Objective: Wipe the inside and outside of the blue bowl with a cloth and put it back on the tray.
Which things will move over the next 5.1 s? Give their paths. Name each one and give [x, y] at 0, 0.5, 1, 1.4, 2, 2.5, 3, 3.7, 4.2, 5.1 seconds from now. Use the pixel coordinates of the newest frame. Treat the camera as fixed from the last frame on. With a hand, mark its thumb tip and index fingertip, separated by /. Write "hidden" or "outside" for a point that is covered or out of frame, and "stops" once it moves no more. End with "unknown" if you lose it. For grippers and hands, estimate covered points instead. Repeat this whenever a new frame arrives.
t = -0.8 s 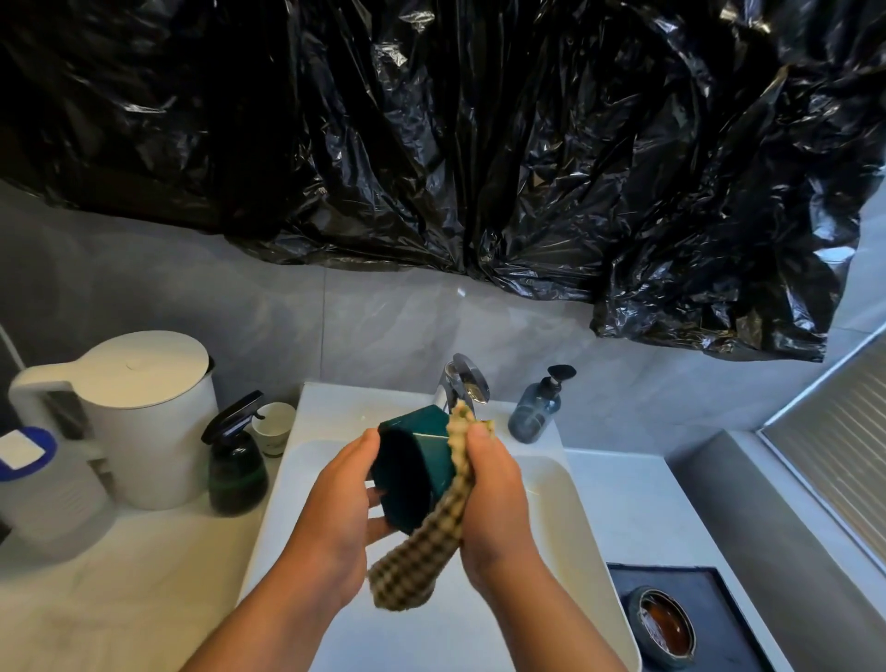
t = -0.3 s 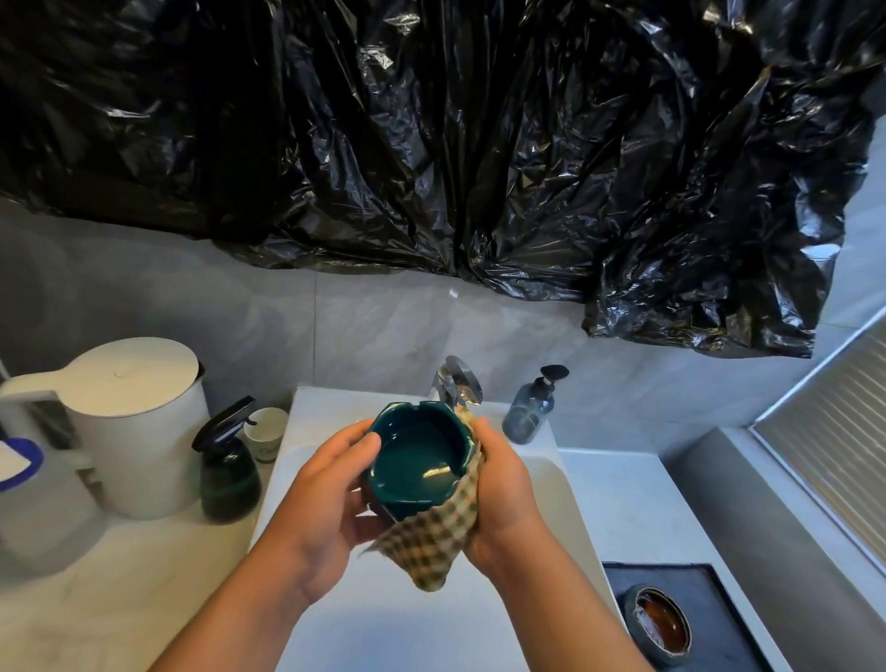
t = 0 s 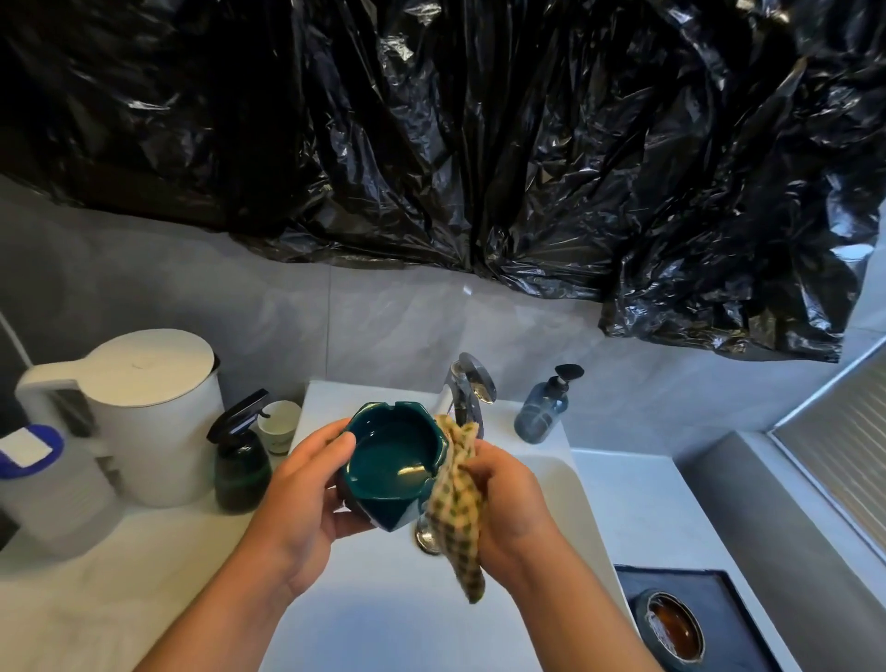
teal blue faceted bowl: [393, 463] [321, 461] [300, 448] [314, 441] [317, 450] [384, 503] [534, 589] outside outside outside
brown checkered cloth: [457, 506] [395, 443] [361, 389] [366, 401] [373, 405] [373, 405] [373, 405] hidden hidden hidden
left hand: [351, 438]/[369, 422] [286, 445]/[298, 421] [261, 432]/[274, 413] [283, 430]/[297, 410] [282, 436]/[296, 416] [340, 475]/[363, 464] [487, 541]/[511, 538] outside outside outside
right hand: [457, 468]/[430, 444] [406, 425]/[394, 417] [390, 391]/[387, 375] [399, 403]/[412, 389] [372, 426]/[357, 439] [426, 490]/[409, 516] [586, 584]/[562, 620] outside outside outside

